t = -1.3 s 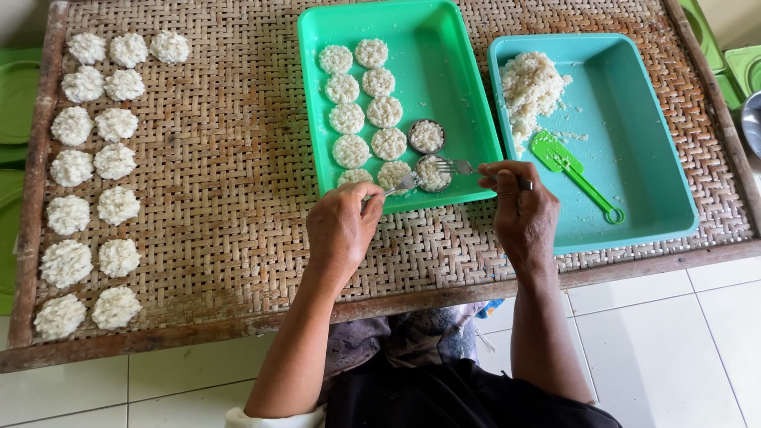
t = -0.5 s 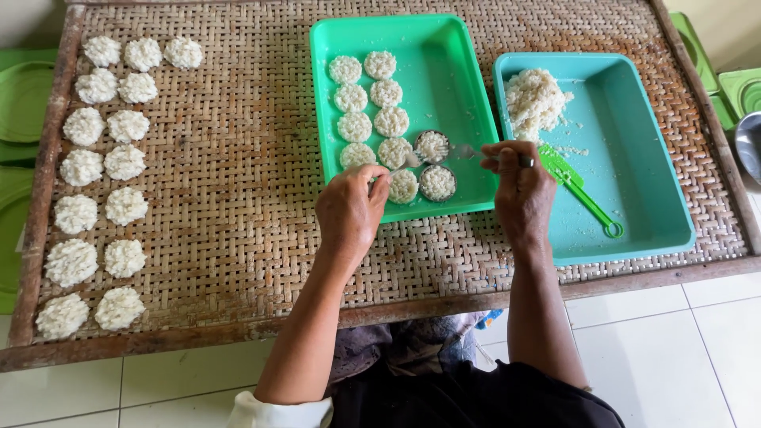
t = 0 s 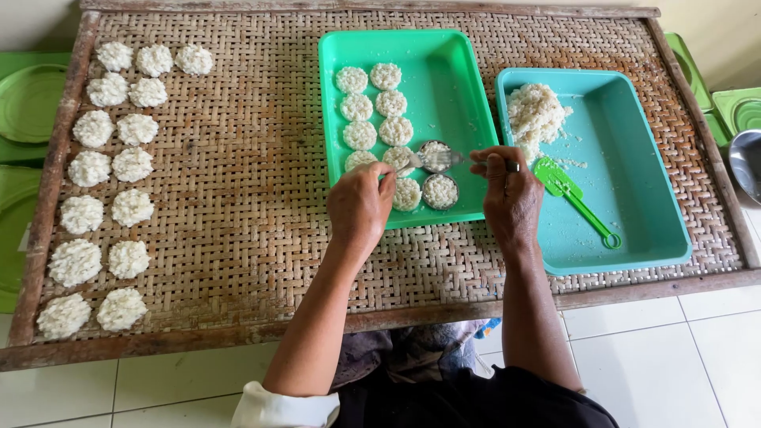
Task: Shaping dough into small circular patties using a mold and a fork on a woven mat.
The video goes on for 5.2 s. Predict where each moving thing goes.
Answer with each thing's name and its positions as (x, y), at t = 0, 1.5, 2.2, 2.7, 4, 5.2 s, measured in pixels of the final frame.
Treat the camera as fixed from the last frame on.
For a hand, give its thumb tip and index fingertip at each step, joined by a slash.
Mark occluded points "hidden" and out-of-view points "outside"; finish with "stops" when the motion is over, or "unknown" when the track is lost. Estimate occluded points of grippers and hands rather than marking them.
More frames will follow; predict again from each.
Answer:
metal fork: (404, 166) (382, 117) (373, 119) stops
metal fork: (466, 158) (360, 158) (346, 158) (348, 160) (345, 150) (344, 154)
metal ring mold: (440, 191) (440, 191) (446, 189) (444, 194) (439, 121) (432, 123)
left hand: (392, 178)/(389, 175) (358, 138)/(368, 148) (347, 144)/(361, 148) (349, 145)/(360, 145) (347, 141)/(361, 150) (345, 145)/(358, 144)
right hand: (495, 153)/(480, 158) (436, 180)/(426, 150) (420, 201)/(436, 170) (438, 181)/(441, 165) (441, 110)/(447, 95) (437, 138)/(435, 131)

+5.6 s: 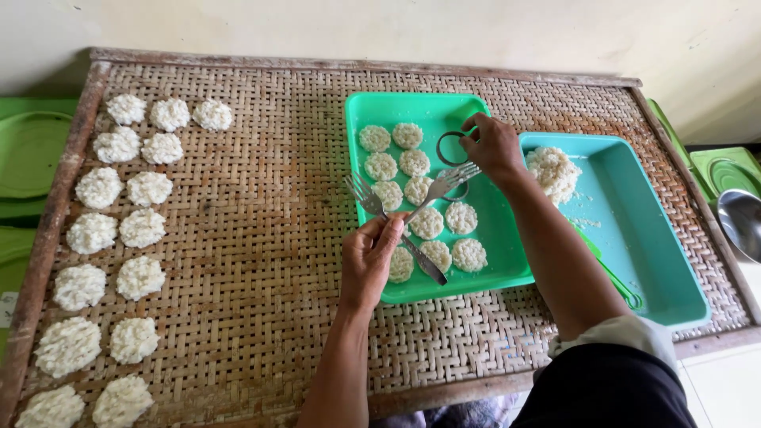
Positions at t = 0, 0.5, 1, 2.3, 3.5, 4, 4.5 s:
metal fork: (429, 197) (429, 196) (439, 199) (455, 213) (461, 219) (468, 221) (469, 220)
metal fork: (394, 227) (395, 226) (402, 229) (424, 237) (429, 240) stops
metal ring mold: (454, 147) (442, 156) stops
green plastic spatula: (603, 266) (603, 266) (603, 266) (626, 263) (631, 257) (617, 286) (603, 267)
left hand: (402, 220)/(413, 223) (402, 218)/(408, 238) (408, 223)/(416, 228) (430, 236)/(433, 232) (436, 240)/(437, 245) (442, 241)/(438, 261) (442, 241)/(438, 260)
right hand: (464, 142)/(464, 132) (451, 148)/(454, 144) (485, 147)/(481, 128) (644, 281)/(635, 271) (676, 284)/(641, 260) (641, 302)/(623, 283) (620, 283)/(603, 266)

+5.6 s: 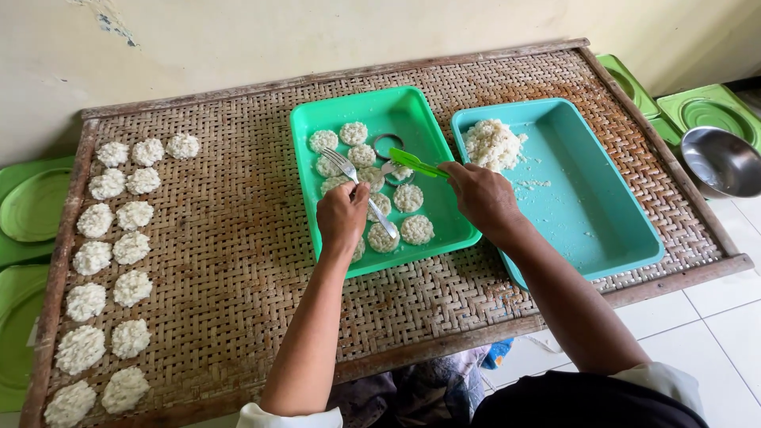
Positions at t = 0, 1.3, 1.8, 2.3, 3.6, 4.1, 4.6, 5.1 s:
metal fork: (375, 181) (391, 183) (390, 182) (377, 180) (361, 147) (360, 138) (367, 148) (364, 136)
metal fork: (363, 193) (369, 200) (367, 199) (356, 198) (348, 160) (347, 156) (353, 157) (343, 162)
green plastic spatula: (433, 171) (538, 200) (531, 199) (553, 186) (416, 147) (418, 147) (428, 139) (528, 193)
left hand: (366, 185)/(365, 191) (371, 195)/(372, 212) (369, 196)/(369, 213) (358, 193)/(361, 208) (350, 156)/(349, 161) (349, 149)/(350, 154) (356, 156)/(357, 160) (346, 157)/(351, 175)
right hand: (451, 180)/(443, 171) (550, 211)/(542, 203) (542, 209)/(535, 201) (564, 197)/(554, 186) (435, 155)/(429, 149) (436, 155)/(430, 149) (448, 152)/(441, 141) (538, 212)/(551, 192)

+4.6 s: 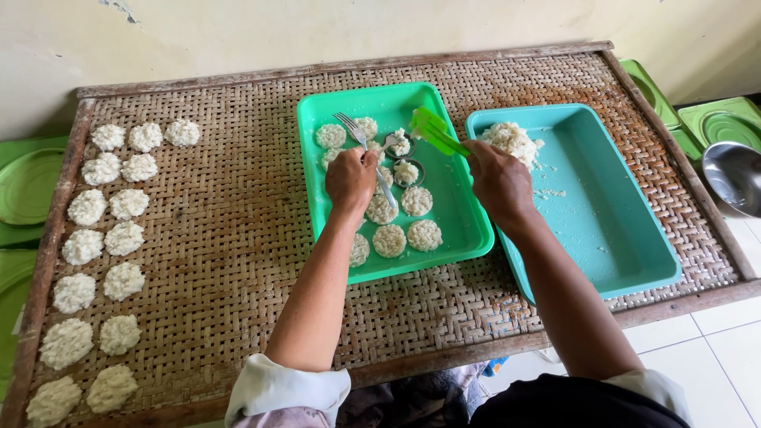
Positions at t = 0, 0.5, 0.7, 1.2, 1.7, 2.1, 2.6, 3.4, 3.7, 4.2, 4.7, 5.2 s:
metal fork: (384, 147) (384, 135) (389, 133) (380, 129) (378, 168) (386, 174) (383, 177) (381, 176) (381, 176) (369, 167) (369, 172) (373, 172)
metal fork: (369, 156) (360, 162) (365, 164) (386, 149) (445, 149) (439, 153) (444, 150) (429, 153) (436, 155) (425, 155) stops
green plastic spatula: (454, 144) (555, 206) (522, 202) stops
left hand: (373, 155)/(372, 159) (364, 157)/(368, 175) (370, 161)/(375, 166) (366, 156)/(368, 154) (367, 188)/(365, 181) (378, 191)/(375, 183) (375, 193)/(373, 187) (372, 192)/(370, 187) (372, 192)/(370, 186) (361, 185)/(358, 180) (361, 187)/(359, 183) (366, 189)/(363, 185)
right hand: (471, 158)/(464, 145) (560, 225)/(574, 205) (515, 188)/(523, 164) (421, 164)/(416, 160) (500, 142)/(489, 148) (464, 154)/(457, 153) (468, 156)/(461, 155) (449, 161)/(443, 162) (459, 160)/(452, 161) (447, 162)/(440, 163) (451, 162)/(443, 163) (454, 159)/(445, 159)

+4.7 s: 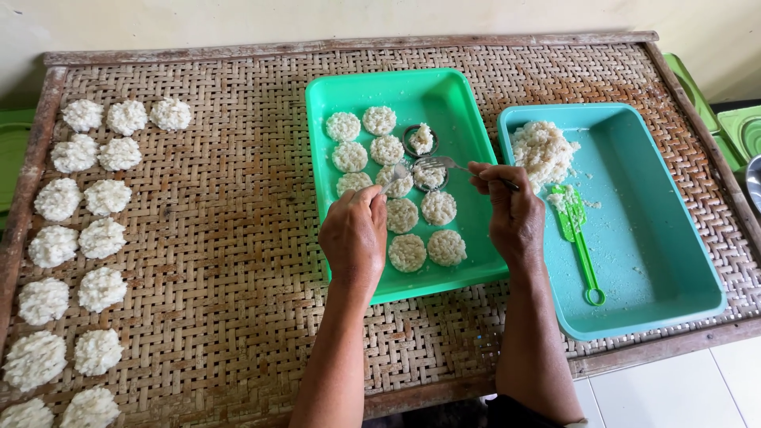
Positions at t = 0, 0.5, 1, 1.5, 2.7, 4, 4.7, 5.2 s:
metal fork: (392, 180) (397, 181) (408, 191) (408, 194) (398, 189) (409, 195) (406, 193) (398, 188)
metal fork: (463, 168) (467, 163) (476, 176) (476, 180) (469, 171) (471, 191) (475, 170) (482, 177)
left hand: (383, 197)/(379, 191) (388, 200)/(384, 194) (397, 207)/(394, 201) (393, 210)/(392, 203) (388, 206)/(386, 199) (403, 210)/(400, 202) (395, 210)/(393, 203) (387, 207)/(385, 200)
right hand: (492, 176)/(482, 177) (496, 174)/(486, 174) (510, 175)/(498, 180) (512, 178)/(502, 181) (500, 173)/(491, 173) (509, 181)/(497, 185) (509, 174)/(497, 171) (526, 177)/(511, 174)

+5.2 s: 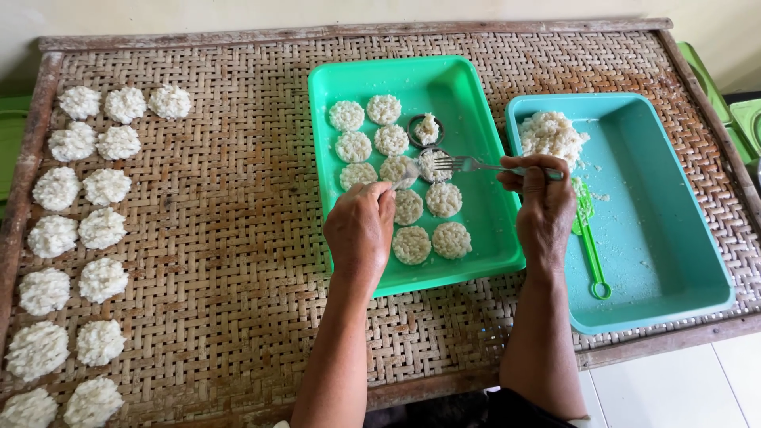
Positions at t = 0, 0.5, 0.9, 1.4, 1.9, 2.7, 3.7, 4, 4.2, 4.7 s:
metal fork: (403, 177) (403, 177) (403, 178) (402, 178) (416, 182) (408, 141) (413, 130) (416, 128) (411, 127) (399, 131)
metal fork: (490, 166) (479, 168) (478, 158) (472, 159) (485, 171) (487, 130) (476, 120) (478, 120) (483, 117) (477, 129)
left hand: (392, 196)/(389, 189) (393, 195)/(390, 187) (392, 195)/(389, 189) (392, 194)/(389, 187) (406, 197)/(403, 190) (393, 163)/(392, 157) (400, 140)/(401, 144) (406, 138)/(405, 139) (402, 137)/(400, 139) (388, 145)/(387, 143)
right hand: (536, 166)/(520, 163) (522, 163)/(508, 160) (516, 158)/(503, 154) (504, 161)/(491, 160) (520, 167)/(507, 164) (517, 131)/(504, 124) (503, 116)/(491, 115) (505, 115)/(492, 113) (505, 115)/(493, 112) (506, 116)/(490, 119)

